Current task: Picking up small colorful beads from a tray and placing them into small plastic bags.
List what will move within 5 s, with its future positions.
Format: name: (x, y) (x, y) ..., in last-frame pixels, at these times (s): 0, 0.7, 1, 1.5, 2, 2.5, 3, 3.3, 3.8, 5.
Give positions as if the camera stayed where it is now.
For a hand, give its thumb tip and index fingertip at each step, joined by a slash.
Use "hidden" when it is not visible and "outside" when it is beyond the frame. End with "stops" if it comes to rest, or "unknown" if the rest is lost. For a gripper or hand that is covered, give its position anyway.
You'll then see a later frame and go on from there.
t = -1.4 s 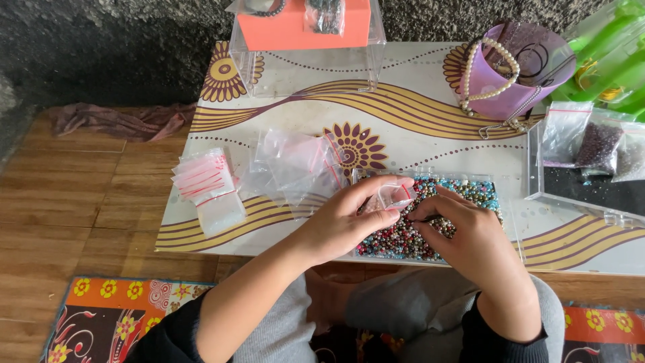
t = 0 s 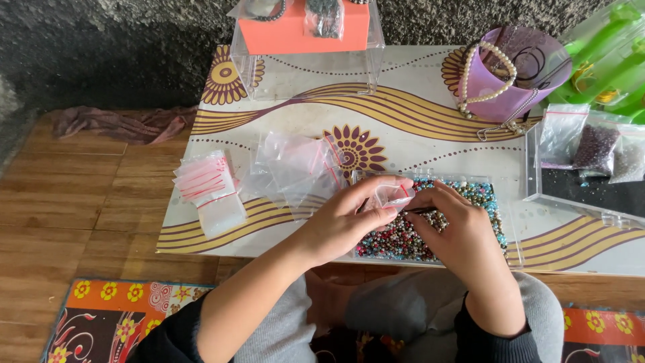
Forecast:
small clear zip bag of beads: (388, 200) (399, 217) (401, 221) (406, 239) (414, 240) (411, 239) (392, 239) (394, 232) (386, 217) (380, 214)
black tweezers: (427, 210) (468, 229) (467, 223) (465, 233) (477, 234) (475, 242) (518, 213) (459, 214) (453, 218) (438, 228)
left hand: (392, 211)/(408, 181) (402, 236)/(421, 209) (403, 237)/(425, 214) (389, 269)/(422, 226) (392, 261)/(417, 226) (391, 261)/(417, 227) (396, 274)/(416, 258) (402, 267)/(417, 256) (398, 242)/(415, 231) (381, 247)/(401, 196)
right hand: (413, 213)/(412, 203) (461, 232)/(481, 238) (454, 237)/(482, 221) (463, 251)/(470, 239) (472, 248)/(490, 244) (477, 258)/(496, 245) (511, 219)/(539, 212) (455, 226)/(448, 213) (451, 233)/(440, 221) (431, 240)/(421, 226)

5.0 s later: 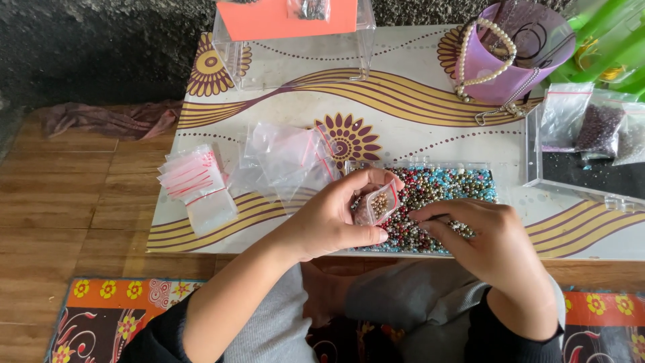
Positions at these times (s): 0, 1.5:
left hand: (378, 239)/(398, 185) (382, 226)/(394, 176)

